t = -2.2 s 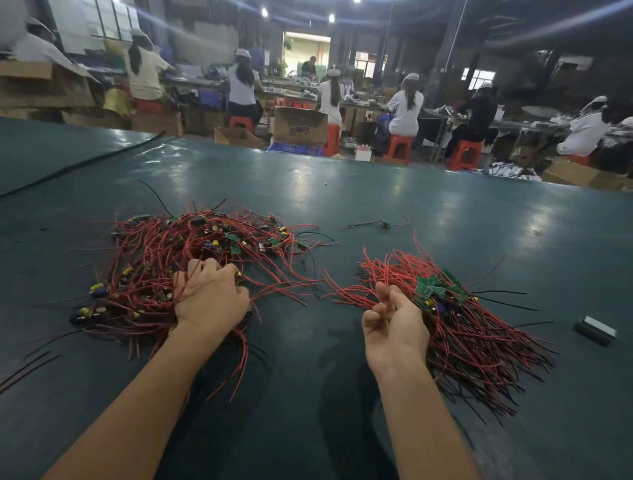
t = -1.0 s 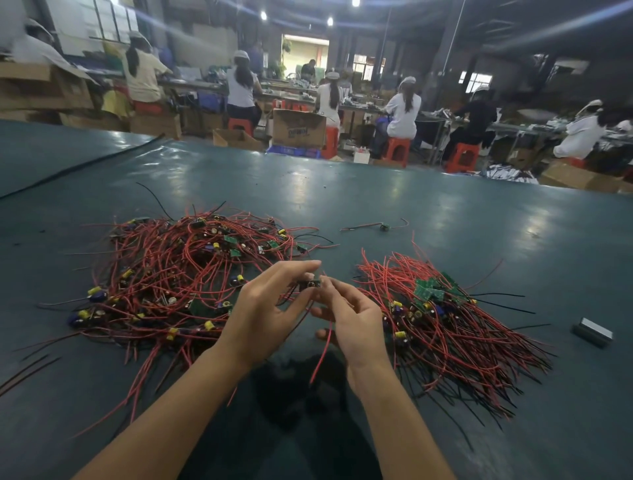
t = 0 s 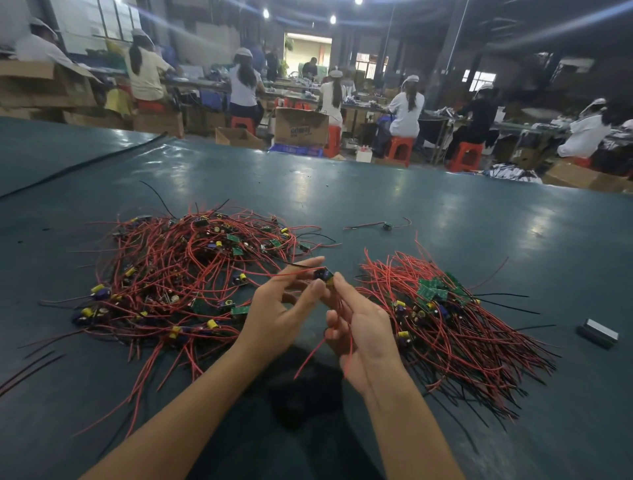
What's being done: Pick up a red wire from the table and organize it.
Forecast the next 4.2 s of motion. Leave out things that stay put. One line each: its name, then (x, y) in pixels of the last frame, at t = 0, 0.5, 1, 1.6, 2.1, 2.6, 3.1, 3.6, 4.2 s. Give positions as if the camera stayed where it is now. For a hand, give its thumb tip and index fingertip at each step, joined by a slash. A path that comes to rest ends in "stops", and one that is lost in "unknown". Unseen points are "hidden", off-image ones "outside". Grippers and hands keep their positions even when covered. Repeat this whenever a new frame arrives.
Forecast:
red wire with small circuit board: (322, 275) (309, 280) (312, 285) (311, 291) (304, 287) (293, 282) (310, 289) (301, 287) (296, 280)
left hand: (320, 282)/(322, 259) (295, 263)/(307, 270) (330, 276)/(314, 286) (321, 279)/(318, 312) (305, 269)/(307, 294) (295, 265)/(290, 289) (315, 270)/(310, 306) (304, 266)/(309, 297) (312, 267)/(315, 289)
right hand: (325, 278)/(317, 283) (332, 285)/(326, 273) (328, 275)/(314, 282) (318, 283)/(305, 293) (362, 273)/(354, 278) (371, 282)/(364, 278) (315, 279)/(306, 288) (387, 276)/(375, 278) (396, 270)/(383, 271)

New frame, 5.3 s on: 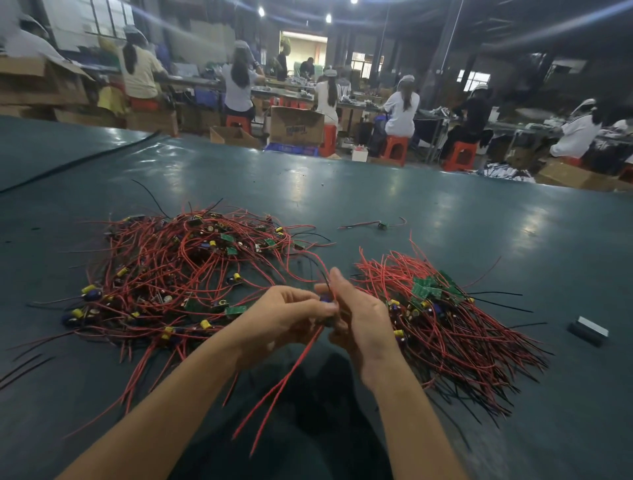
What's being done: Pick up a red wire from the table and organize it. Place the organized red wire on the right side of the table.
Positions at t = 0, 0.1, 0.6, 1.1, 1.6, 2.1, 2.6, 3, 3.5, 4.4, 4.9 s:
red wire with small circuit board: (327, 309) (328, 317) (308, 282) (294, 282) (295, 284) (293, 281) (295, 283) (291, 281) (384, 278) (394, 296) (400, 306)
red wire with small circuit board: hidden hidden hidden hidden hidden hidden hidden hidden hidden (260, 266) (318, 274)
left hand: (342, 314)/(337, 321) (345, 319)/(339, 326) (324, 278)/(324, 306) (308, 266)/(306, 306) (315, 270)/(306, 312) (315, 265)/(307, 309) (316, 270)/(309, 313) (312, 265)/(302, 307) (321, 271)/(315, 315) (262, 270)/(264, 260) (315, 285)/(312, 282)
right hand: (325, 273)/(310, 293) (312, 284)/(305, 298) (322, 271)/(307, 277) (328, 270)/(322, 274) (374, 271)/(374, 265) (373, 257)/(365, 259) (343, 267)/(336, 270) (373, 254)/(349, 266) (398, 270)/(377, 284) (382, 278)/(356, 275) (329, 265)/(312, 279)

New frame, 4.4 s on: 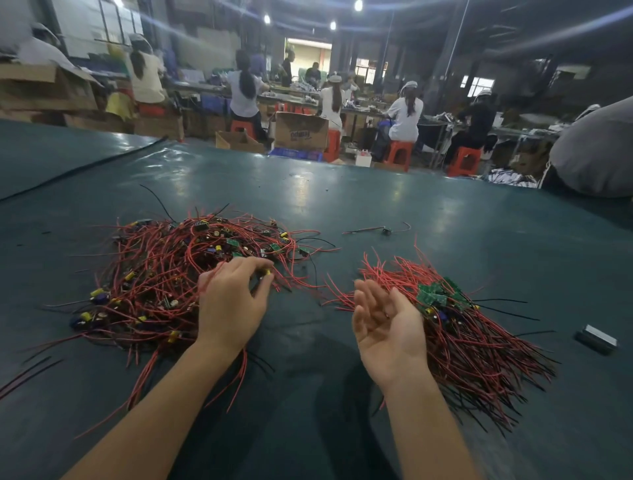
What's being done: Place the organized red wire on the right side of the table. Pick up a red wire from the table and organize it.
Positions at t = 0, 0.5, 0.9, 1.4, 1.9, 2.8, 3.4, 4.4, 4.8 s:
red wire with small circuit board: (265, 272) (323, 281) (327, 286) (323, 289) (324, 291) (316, 286) (313, 285) (309, 295) (331, 298)
left hand: (267, 275)/(269, 266) (320, 292)/(317, 288) (301, 264)/(330, 308) (322, 284)/(321, 277) (323, 280)/(326, 295) (318, 275)/(314, 289) (316, 272)/(315, 284) (318, 288)/(334, 294) (345, 306)/(344, 301)
right hand: (386, 285)/(360, 281) (334, 272)/(318, 285) (347, 267)/(327, 280) (329, 276)/(325, 291) (336, 275)/(323, 290) (376, 276)/(376, 282) (388, 283)/(387, 282) (336, 273)/(314, 280) (350, 271)/(337, 281)

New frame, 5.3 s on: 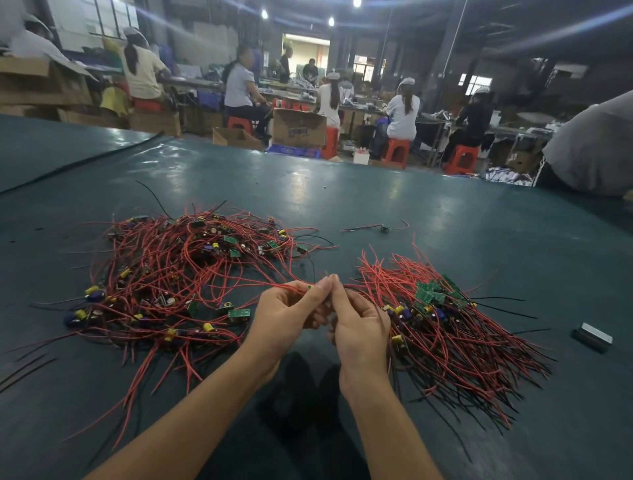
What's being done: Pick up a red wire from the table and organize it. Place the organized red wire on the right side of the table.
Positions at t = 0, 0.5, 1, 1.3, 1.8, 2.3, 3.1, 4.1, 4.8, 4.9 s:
red wire with small circuit board: (322, 294) (309, 284) (314, 285) (319, 290) (297, 271) (318, 287) (319, 290) (390, 312) stops
left hand: (330, 281)/(330, 301) (322, 271)/(317, 294) (325, 274)/(323, 297) (329, 279)/(325, 302) (301, 258)/(306, 277) (329, 277)/(324, 300) (323, 275)/(326, 302) (264, 312)/(250, 306) (302, 272)/(307, 261) (313, 282)/(320, 273)
right hand: (330, 273)/(317, 291) (385, 271)/(373, 276) (396, 273)/(398, 263) (408, 274)/(408, 266) (349, 268)/(348, 270) (330, 274)/(321, 283) (332, 270)/(305, 294) (421, 289)/(410, 291) (318, 276)/(302, 286) (321, 274)/(300, 283)

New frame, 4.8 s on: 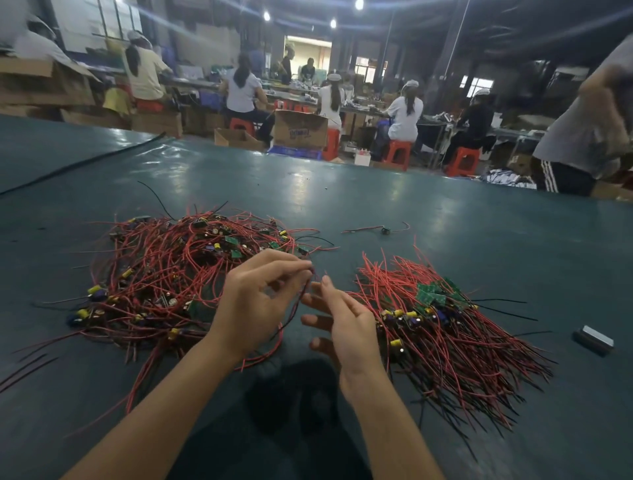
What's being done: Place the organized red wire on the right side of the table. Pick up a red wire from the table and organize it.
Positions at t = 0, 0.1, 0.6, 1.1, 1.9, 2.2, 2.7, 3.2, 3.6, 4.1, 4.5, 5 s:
red wire with small circuit board: (308, 271) (319, 276) (308, 280) (321, 280) (319, 287) (320, 286) (301, 270) (278, 253) (280, 267) (308, 315) (323, 329) (325, 331)
left hand: (304, 273)/(309, 262) (314, 283)/(321, 274) (308, 263)/(308, 291) (317, 274)/(321, 289) (319, 275)/(313, 297) (319, 277)/(312, 298) (302, 260)/(297, 272) (274, 248)/(276, 255) (286, 256)/(287, 271) (322, 306)/(325, 313) (336, 335)/(313, 340) (339, 337)/(304, 339)
right hand: (320, 277)/(304, 288) (322, 275)/(301, 285) (314, 292)/(308, 270) (327, 279)/(324, 291) (372, 281)/(369, 289) (386, 280)/(383, 286) (394, 280)/(395, 278) (374, 272)/(371, 272) (390, 268)/(353, 280) (312, 288)/(300, 299) (358, 275)/(350, 280) (382, 267)/(366, 276)

